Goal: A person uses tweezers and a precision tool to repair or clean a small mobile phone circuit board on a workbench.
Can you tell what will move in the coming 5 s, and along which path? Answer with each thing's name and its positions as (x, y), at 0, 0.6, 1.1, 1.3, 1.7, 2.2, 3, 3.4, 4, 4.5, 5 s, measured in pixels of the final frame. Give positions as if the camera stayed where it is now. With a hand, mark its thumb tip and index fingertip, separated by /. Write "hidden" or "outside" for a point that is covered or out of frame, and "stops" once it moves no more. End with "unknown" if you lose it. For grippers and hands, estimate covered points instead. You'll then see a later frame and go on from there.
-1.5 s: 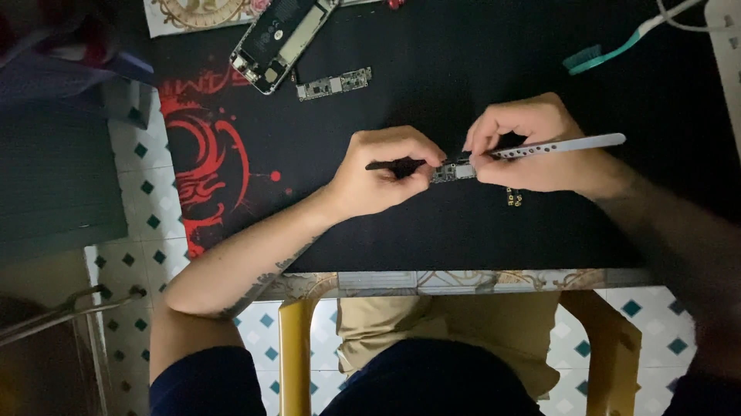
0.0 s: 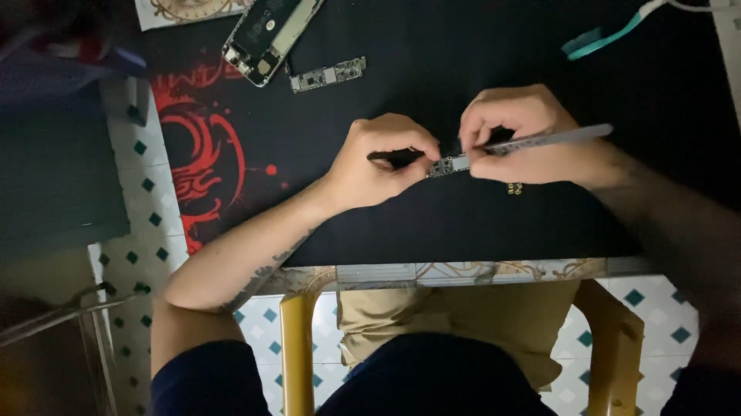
silver perforated tweezers: (536, 141) (539, 145) (543, 140) (541, 141) (550, 137) (556, 137) (544, 139) (548, 139) (550, 135) stops
left hand: (434, 152)/(441, 160) (434, 154)/(444, 160) (433, 153)/(443, 159) (436, 151)/(446, 160) (436, 151)/(446, 160) (444, 168)/(443, 170) stops
right hand: (474, 148)/(461, 155) (472, 151)/(465, 158) (473, 150)/(465, 153) (473, 146)/(465, 156) (475, 146)/(467, 156) (478, 154)/(479, 158) (475, 157)/(472, 159) (474, 160)/(473, 157) stops

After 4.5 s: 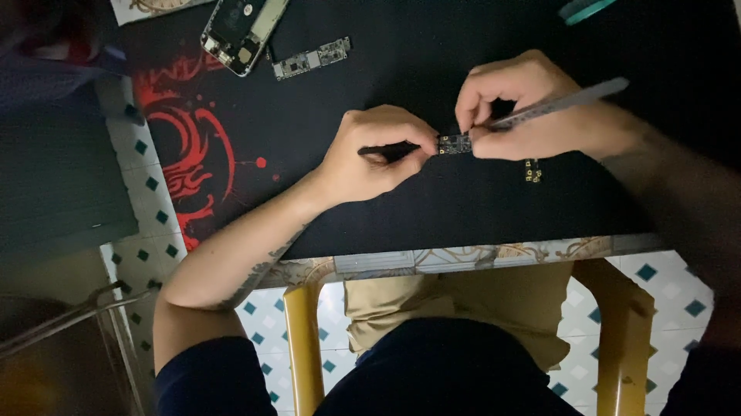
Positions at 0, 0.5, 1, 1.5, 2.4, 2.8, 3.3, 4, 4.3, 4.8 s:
silver perforated tweezers: (552, 105) (549, 105) (553, 103) (550, 104) (552, 101) (543, 118) stops

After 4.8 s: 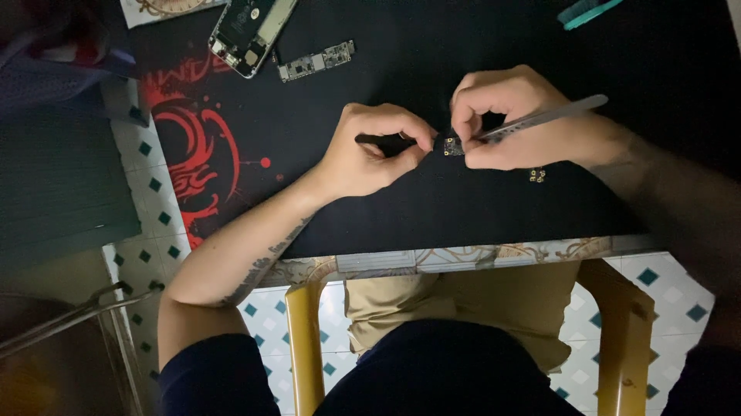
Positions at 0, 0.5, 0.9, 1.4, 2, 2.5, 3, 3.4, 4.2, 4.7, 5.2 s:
silver perforated tweezers: (538, 118) (537, 116) (537, 117) (537, 117) (538, 120) (536, 124) (538, 122) (538, 123) (535, 145) (543, 129) (545, 125)

